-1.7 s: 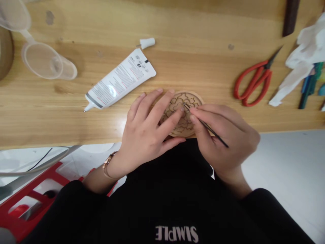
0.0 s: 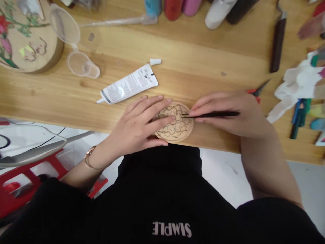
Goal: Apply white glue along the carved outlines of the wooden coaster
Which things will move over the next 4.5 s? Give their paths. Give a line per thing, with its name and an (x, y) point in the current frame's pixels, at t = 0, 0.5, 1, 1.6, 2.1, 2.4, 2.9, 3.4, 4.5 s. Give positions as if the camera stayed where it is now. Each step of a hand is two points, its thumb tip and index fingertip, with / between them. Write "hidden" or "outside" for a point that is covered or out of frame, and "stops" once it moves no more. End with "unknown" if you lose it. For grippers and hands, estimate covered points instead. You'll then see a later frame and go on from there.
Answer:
black tweezers: (211, 115) (212, 111) (211, 116) (214, 121) (212, 113) (211, 111) (209, 119) (209, 124) (205, 124)
right hand: (198, 122)/(189, 120) (197, 118)/(186, 117) (192, 121)/(186, 119) (193, 123)/(185, 124) (193, 118)/(185, 119) (190, 119)/(184, 120) (188, 120)/(182, 122) (190, 123)/(182, 123) (187, 125)/(181, 123)

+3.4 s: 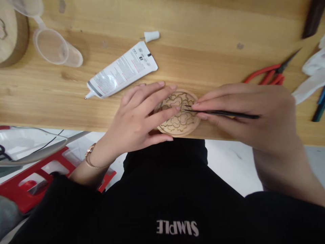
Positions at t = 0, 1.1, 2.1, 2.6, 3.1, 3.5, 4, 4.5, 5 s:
black tweezers: (222, 113) (217, 113) (207, 112) (204, 116) (223, 97) (232, 72) stops
round wooden coaster with flower pattern: (178, 113) (178, 113) (183, 112) (184, 112) (185, 112) (184, 112) (183, 117) (194, 136) (187, 118)
left hand: (176, 141)/(179, 110) (175, 141)/(180, 111) (192, 133)/(185, 108) (187, 131)/(185, 108) (185, 132)/(186, 106) (183, 130)/(186, 106) (181, 130)/(179, 102) (193, 137)/(186, 138) (179, 134)/(184, 93)
right hand: (200, 114)/(191, 115) (197, 116)/(190, 115) (204, 115)/(202, 100) (195, 115)/(195, 112) (214, 99)/(213, 85) (198, 114)/(199, 113) (197, 109)/(194, 112) (205, 139)/(208, 150) (210, 128)/(206, 129)

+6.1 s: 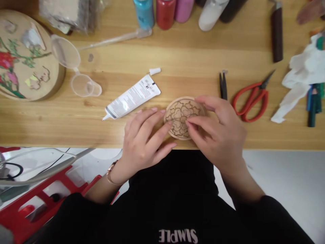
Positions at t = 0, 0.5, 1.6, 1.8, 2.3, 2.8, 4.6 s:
black tweezers: (223, 91) (223, 91) (223, 91) (223, 91) (223, 91) (223, 91) (238, 136)
left hand: (174, 143)/(175, 124) (176, 145)/(178, 126) (178, 147)/(178, 125) (179, 147)/(178, 123) (180, 147)/(175, 120) (181, 149)/(176, 120) (180, 145)/(175, 118)
right hand: (191, 121)/(187, 125) (190, 120)/(187, 125) (190, 117)/(186, 120) (191, 117)/(186, 119) (191, 117)/(186, 120) (190, 120)/(185, 118) (210, 131)/(202, 122)

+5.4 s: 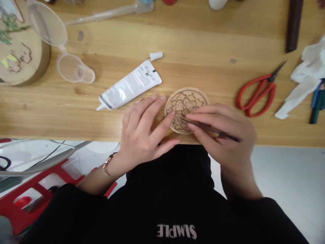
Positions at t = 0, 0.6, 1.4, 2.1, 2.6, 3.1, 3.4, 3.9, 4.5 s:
black tweezers: (211, 129) (214, 124) (214, 125) (199, 142) (186, 125) (201, 124) (213, 124) (209, 123) (207, 125)
right hand: (190, 124)/(184, 121) (191, 121)/(186, 116) (193, 121)/(188, 120) (187, 129)/(185, 131) (187, 142)/(182, 139) unknown

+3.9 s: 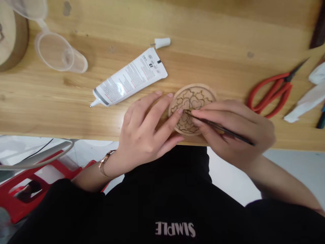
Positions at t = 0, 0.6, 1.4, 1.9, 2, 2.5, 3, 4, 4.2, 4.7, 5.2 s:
black tweezers: (219, 127) (217, 129) (225, 125) (221, 122) (220, 122) (220, 124) (222, 125) (225, 119) (225, 119) (223, 119) (238, 113)
right hand: (197, 119)/(191, 118) (195, 117)/(190, 120) (195, 119)/(195, 117) (192, 119)/(191, 115) (192, 119)/(191, 116) (193, 119)/(191, 117) (196, 120)/(191, 118) (197, 116)/(192, 120) (198, 116)/(192, 120) (195, 116)/(191, 119) (202, 115)/(196, 112)

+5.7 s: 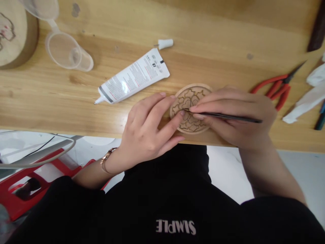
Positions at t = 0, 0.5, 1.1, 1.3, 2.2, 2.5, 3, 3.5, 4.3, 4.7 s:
black tweezers: (222, 116) (219, 121) (223, 117) (222, 118) (224, 112) (230, 112) (229, 118) (247, 99) (244, 105) (244, 105)
left hand: (184, 139)/(183, 114) (184, 138)/(183, 113) (185, 139)/(182, 113) (185, 139)/(183, 116) (183, 141)/(186, 124) (184, 140)/(185, 124) (184, 141)/(186, 124) (182, 138)/(183, 117) (182, 136)/(185, 117) (182, 131)/(187, 116)
right hand: (196, 116)/(190, 115) (196, 118)/(190, 116) (199, 116)/(191, 116) (199, 116)/(191, 116) (201, 114)/(193, 114) (201, 115)/(196, 113) (200, 116)/(195, 117) (241, 89)/(232, 83) unknown

